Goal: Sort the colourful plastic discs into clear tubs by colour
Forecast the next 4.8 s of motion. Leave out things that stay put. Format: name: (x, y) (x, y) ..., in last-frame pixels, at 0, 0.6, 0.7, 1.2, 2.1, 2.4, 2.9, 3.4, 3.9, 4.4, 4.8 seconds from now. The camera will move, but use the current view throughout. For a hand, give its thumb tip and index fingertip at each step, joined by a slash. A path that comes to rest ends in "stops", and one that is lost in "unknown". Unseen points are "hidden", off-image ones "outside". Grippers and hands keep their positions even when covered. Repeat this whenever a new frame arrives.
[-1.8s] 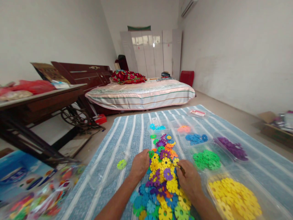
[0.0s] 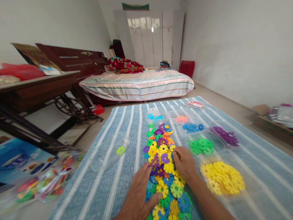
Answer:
left hand: (156, 194)/(151, 167) (169, 200)/(159, 167) (169, 196)/(162, 168) (165, 178)/(161, 155) (162, 210)/(155, 179) (162, 212)/(160, 180) (165, 202)/(164, 179) (148, 177)/(146, 162) (130, 157)/(125, 145) (147, 166)/(149, 159) (155, 162)/(157, 157)
right hand: (176, 153)/(173, 153) (175, 152)/(172, 151) (175, 151)/(171, 151) (175, 151)/(171, 150) (176, 151)/(172, 151) (176, 151)/(172, 151) (174, 150)/(170, 150) (174, 153)/(170, 152) (173, 153)/(170, 152) (165, 166)/(164, 155) (168, 158)/(165, 150)

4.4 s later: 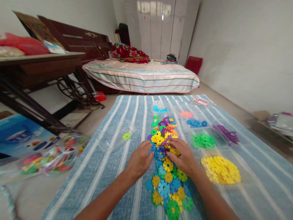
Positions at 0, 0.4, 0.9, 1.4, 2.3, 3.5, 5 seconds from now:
left hand: (151, 152)/(153, 146) (159, 149)/(161, 145) (163, 156)/(164, 149) (152, 148)/(154, 139) (150, 145)/(153, 138) (162, 153)/(160, 145) (157, 145)/(158, 148)
right hand: (169, 153)/(168, 143) (171, 147)/(168, 140) (169, 150)/(168, 144) (160, 143)/(161, 136) (171, 150)/(169, 146) (171, 152)/(170, 150) (206, 159)/(205, 158)

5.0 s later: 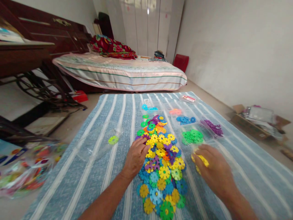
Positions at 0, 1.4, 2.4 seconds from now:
yellow plastic disc: hidden (144, 153) (162, 158)
left hand: (148, 147)/(148, 150) (149, 154)/(147, 152) (162, 162)/(161, 164)
right hand: (196, 156)/(195, 155) (186, 160)/(185, 159) (171, 162)/(166, 160)

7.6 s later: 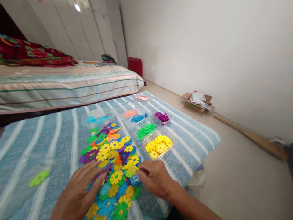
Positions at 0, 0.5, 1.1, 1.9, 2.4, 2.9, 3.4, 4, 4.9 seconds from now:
yellow plastic disc: (137, 169) (154, 152) hidden hidden hidden hidden hidden hidden hidden
yellow plastic disc: hidden hidden hidden hidden hidden (126, 170) (154, 150) hidden hidden
yellow plastic disc: hidden hidden hidden hidden (112, 183) (112, 183) (112, 183) (110, 184) (136, 166)
left hand: (103, 181)/(104, 171) (104, 178)/(104, 171) (119, 176)/(120, 165) (107, 173)/(107, 167) (96, 173)/(98, 169) (92, 174)/(93, 169) (92, 174)/(94, 169) (91, 175)/(95, 172) (101, 177)/(99, 173)
right hand: (140, 172)/(142, 178) (153, 151)/(154, 158) (126, 187)/(132, 186) (132, 182)/(134, 187) (133, 177)/(133, 181) (127, 171)/(129, 175) (147, 155)/(151, 152) (111, 188)/(113, 185) (136, 170)/(139, 163)

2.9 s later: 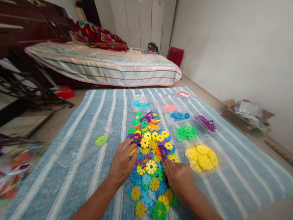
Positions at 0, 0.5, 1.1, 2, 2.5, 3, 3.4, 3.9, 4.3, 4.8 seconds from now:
yellow plastic disc: (165, 163) (208, 160) hidden hidden hidden hidden hidden hidden hidden hidden
yellow plastic disc: (151, 167) (151, 167) (151, 168) (173, 162) hidden hidden hidden hidden hidden hidden
yellow plastic disc: hidden hidden hidden (168, 147) (168, 147) (168, 147) (159, 140) (188, 157) hidden hidden
left hand: (137, 151)/(137, 146) (137, 151)/(138, 147) (136, 152)/(138, 150) (143, 157)/(141, 152) (141, 156)/(140, 153) (143, 157)/(142, 150) (146, 159)/(144, 149) (146, 159)/(145, 151) stops
right hand: (167, 164)/(167, 168) (201, 162)/(200, 159) (152, 173)/(152, 170) (173, 166)/(175, 159) (182, 165)/(182, 170) (169, 155)/(168, 153) (158, 142)/(160, 142) (179, 149)/(178, 147) (166, 153)/(164, 151) (153, 145)/(151, 148)

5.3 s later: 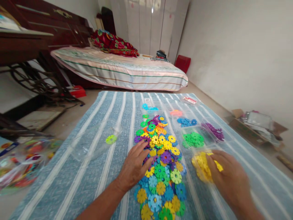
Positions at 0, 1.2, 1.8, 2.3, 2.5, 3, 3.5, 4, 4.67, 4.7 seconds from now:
yellow plastic disc: hidden (166, 149) (223, 170) hidden hidden hidden hidden hidden hidden hidden
purple plastic disc: hidden hidden hidden hidden (177, 164) (177, 164) (173, 157) (166, 162) hidden hidden
purple plastic disc: hidden hidden hidden hidden (137, 150) (135, 152) (135, 150) (157, 162) hidden hidden
left hand: (151, 158)/(150, 153) (144, 153)/(146, 154) (145, 153)/(146, 154) (142, 151)/(143, 153) (141, 149)/(142, 151) (139, 148)/(141, 149) (142, 148)/(142, 146) (157, 164)/(159, 158) (141, 151)/(139, 143) (141, 151)/(140, 143)
right hand: (207, 159)/(206, 158) (168, 146)/(165, 149) (213, 162)/(210, 161) (190, 170)/(186, 166) (185, 170)/(178, 165) (182, 172)/(177, 174) (178, 167)/(174, 170) (170, 162)/(167, 164) (181, 146)/(179, 144) (175, 148)/(173, 146)

